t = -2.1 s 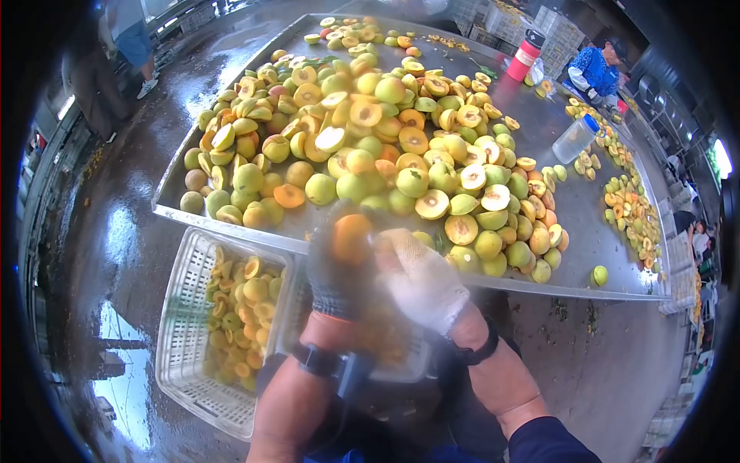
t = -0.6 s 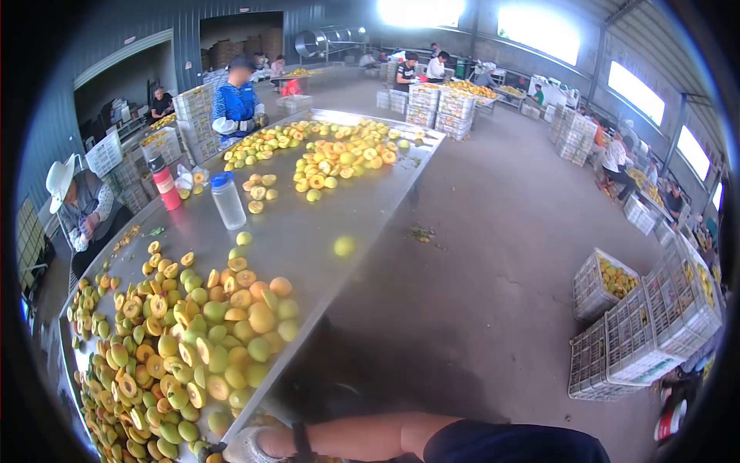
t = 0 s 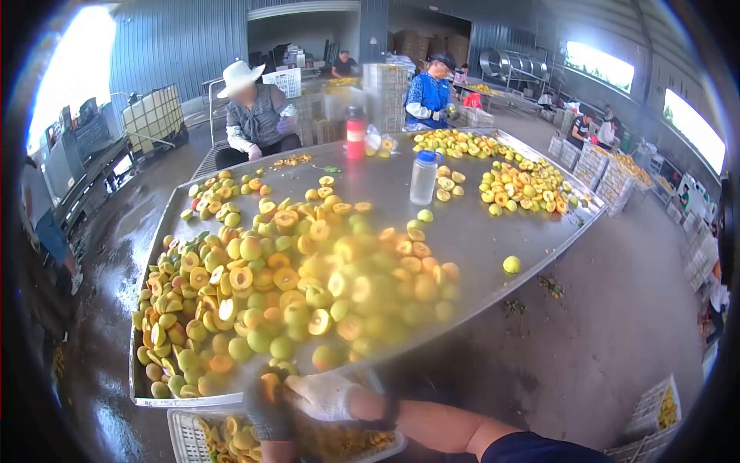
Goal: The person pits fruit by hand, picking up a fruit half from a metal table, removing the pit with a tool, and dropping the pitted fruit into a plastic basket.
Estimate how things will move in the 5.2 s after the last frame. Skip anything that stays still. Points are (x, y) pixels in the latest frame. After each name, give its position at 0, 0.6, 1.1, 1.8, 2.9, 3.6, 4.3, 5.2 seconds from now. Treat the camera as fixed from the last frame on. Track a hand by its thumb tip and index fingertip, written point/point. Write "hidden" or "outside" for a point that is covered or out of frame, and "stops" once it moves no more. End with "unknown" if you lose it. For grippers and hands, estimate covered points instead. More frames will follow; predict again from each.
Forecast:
orange peach half: (271, 385) (256, 380) (274, 361) (282, 367) hidden (278, 364) (309, 373) hidden
left hand: (275, 381)/(263, 369) (245, 378)/(240, 359) (274, 359)/(262, 347) (288, 361)/(271, 345) (275, 361)/(263, 347) (244, 355)/(263, 347) (292, 354)/(293, 347) (217, 383)/(208, 376)
right hand: (286, 396)/(294, 394) (275, 396)/(281, 391) (294, 391)/(296, 385) (292, 384)/(305, 390) (313, 390)/(321, 388) (288, 386)/(290, 376) (327, 397)/(313, 388) (292, 321)/(291, 305)

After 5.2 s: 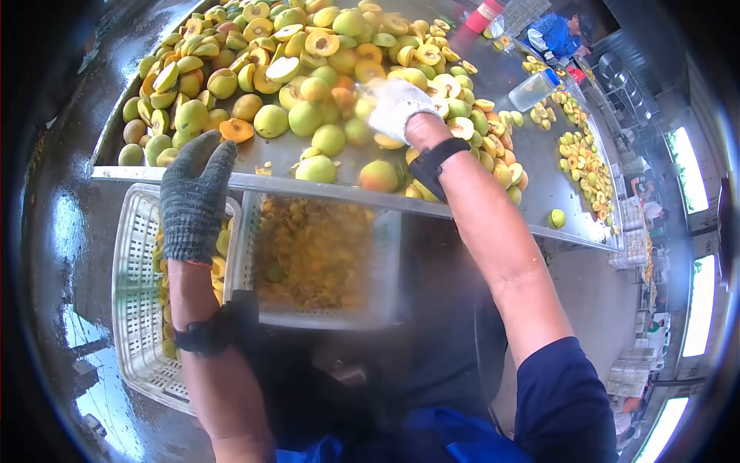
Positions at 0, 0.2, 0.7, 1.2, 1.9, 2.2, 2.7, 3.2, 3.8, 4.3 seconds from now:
small metal pitting tool: (365, 90) (402, 98) hidden hidden hidden hidden hidden (363, 156) (355, 161) (359, 177)
large golden peach half: (365, 110) (383, 116) (365, 108) (367, 169) (385, 171) (356, 152) (325, 134) (338, 148) (343, 157) (348, 167)
left hand: (229, 148)/(216, 137) (256, 158)/(249, 143) (308, 158)/(303, 148) (351, 136)/(365, 111) (389, 163)/(377, 139) (392, 157)/(356, 122) (351, 138)/(322, 104) (347, 139)/(342, 111) (353, 156)/(343, 127) (367, 177)/(359, 148)
right hand: (368, 116)/(373, 99) (398, 116)/(407, 105) (351, 118)/(368, 106) (393, 179)/(372, 153) (424, 175)/(425, 154) (498, 128)/(491, 128) (414, 137)/(394, 137) (369, 181)/(375, 160) (356, 186)/(373, 175) (365, 197)/(380, 187)

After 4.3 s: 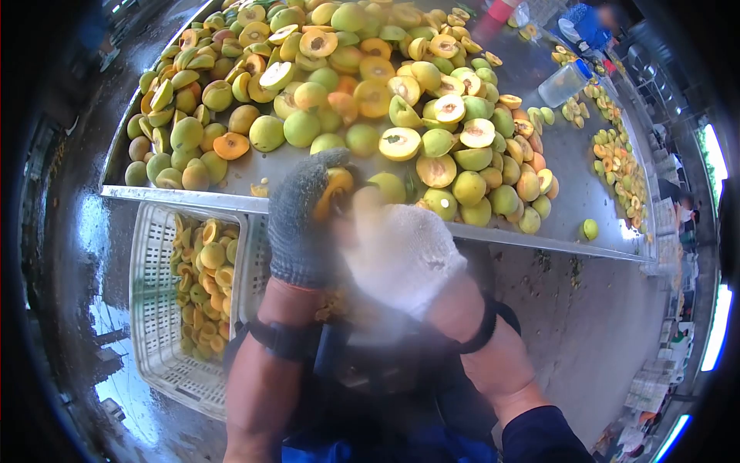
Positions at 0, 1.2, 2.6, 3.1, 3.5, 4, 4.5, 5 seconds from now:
large golden peach half: (334, 191) hidden (346, 192) (351, 203) (359, 210) (367, 208) (356, 202) (346, 197)
left hand: (356, 201)/(345, 169) (346, 168)/(347, 148) (382, 221)/(365, 166) (360, 218)/(368, 189) (382, 245)/(373, 194) (398, 233)/(382, 191) (376, 205)/(378, 195) (360, 182)/(367, 185)
right hand: (349, 229)/(367, 216) (347, 220)/(366, 205) (352, 223)/(361, 213) (345, 248)/(358, 243) (351, 248)/(359, 246) (347, 268)/(356, 263) (366, 241)/(380, 232) (359, 234)/(379, 225)

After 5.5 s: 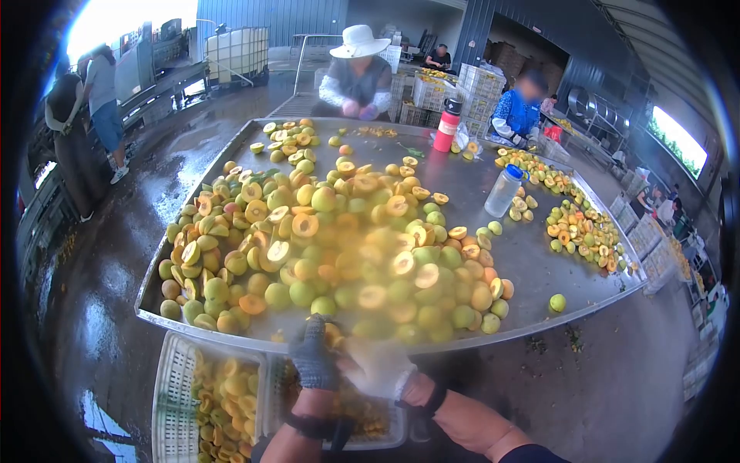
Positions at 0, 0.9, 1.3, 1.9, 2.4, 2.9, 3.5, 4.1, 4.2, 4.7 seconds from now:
large golden peach half: (333, 336) (317, 329) (320, 331) (314, 336) (322, 352) hidden hidden hidden hidden hidden
pale yellow-green peach half: (372, 296) (372, 296) (372, 296) (372, 296) (372, 296) (372, 296) (372, 296) (371, 297) (371, 293) (342, 331)
left hand: (317, 318)/(326, 318) (297, 312)/(311, 304) (312, 336)/(310, 324) (292, 311)/(315, 310) (313, 343)/(323, 324) (282, 389)/(275, 360) (321, 385)/(319, 381) (307, 347)/(303, 339) (315, 349)/(309, 342) (323, 335)/(333, 322)
right hand: (339, 362)/(349, 351) (346, 354)/(338, 337) (348, 355)/(339, 343) (352, 371)/(344, 367) (365, 400)/(366, 379) (355, 396)/(352, 380) (376, 400)/(377, 394) (371, 320)/(371, 304) (373, 299)/(374, 292) (342, 355)/(329, 330)

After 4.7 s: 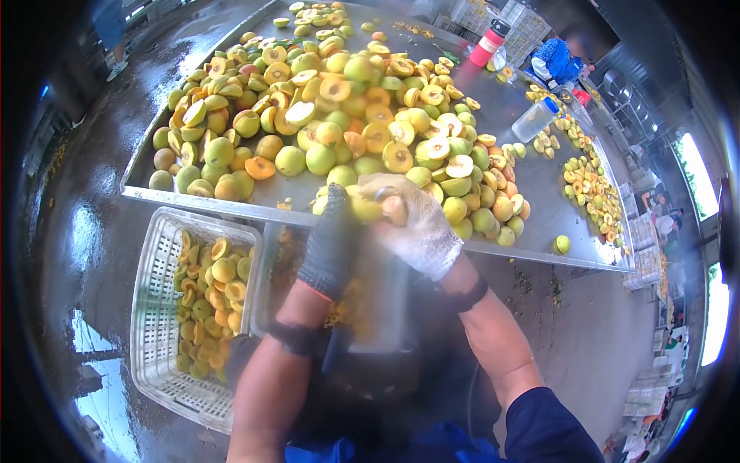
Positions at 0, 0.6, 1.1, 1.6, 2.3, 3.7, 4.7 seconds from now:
small metal pitting tool: hidden (399, 205) (394, 199) (374, 203) (361, 210) hidden hidden
pale yellow-green peach half: (365, 205) (337, 202) (347, 201) (353, 202) (350, 204) (359, 207) (363, 203)
left hand: (351, 201)/(359, 192) (333, 184)/(334, 160) (359, 186)/(352, 160) (365, 190)/(359, 168) (349, 194)/(355, 176) (370, 210)/(372, 190) (365, 180)/(362, 179)
right hand: (374, 227)/(367, 191) (403, 222)/(393, 210) (402, 217)/(394, 189) (378, 222)/(385, 203) (360, 230)/(374, 215) (372, 226)/(379, 228) (371, 223)/(377, 230)

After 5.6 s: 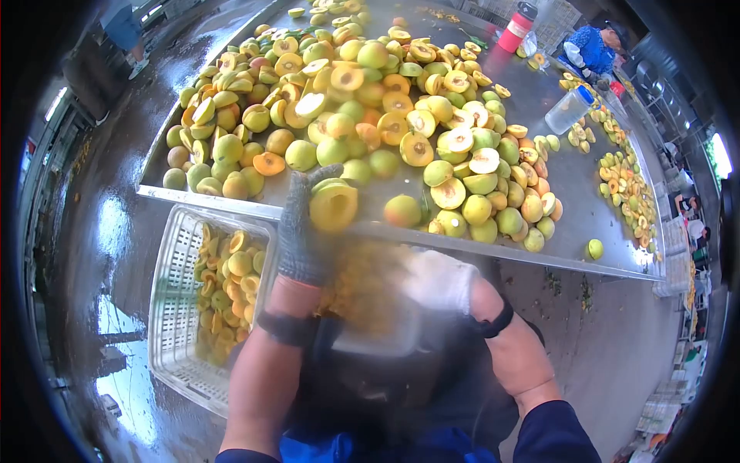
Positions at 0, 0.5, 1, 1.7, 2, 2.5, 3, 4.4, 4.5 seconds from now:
small metal pitting tool: hidden (316, 169) (267, 144) (371, 194) (368, 197) hidden hidden (359, 257) (343, 196)
deep orange peach half: (269, 163) (269, 163) (264, 160) (332, 188) (358, 191) (357, 190) (371, 198) hidden hidden
left hand: (301, 177)/(334, 170) (182, 207)/(175, 188) (217, 196)/(212, 177) (351, 186)/(338, 153) (366, 181)/(359, 155) (338, 174)/(357, 159) (374, 190)/(383, 174) (215, 207)/(210, 195) (192, 205)/(189, 192)
right hand: (385, 275)/(381, 268) (315, 196)/(324, 164) (262, 163)/(265, 152) (375, 218)/(384, 197) (378, 219)/(391, 207) (364, 225)/(375, 219) (372, 220)/(373, 236) (358, 278)/(361, 245) (334, 225)/(346, 193)

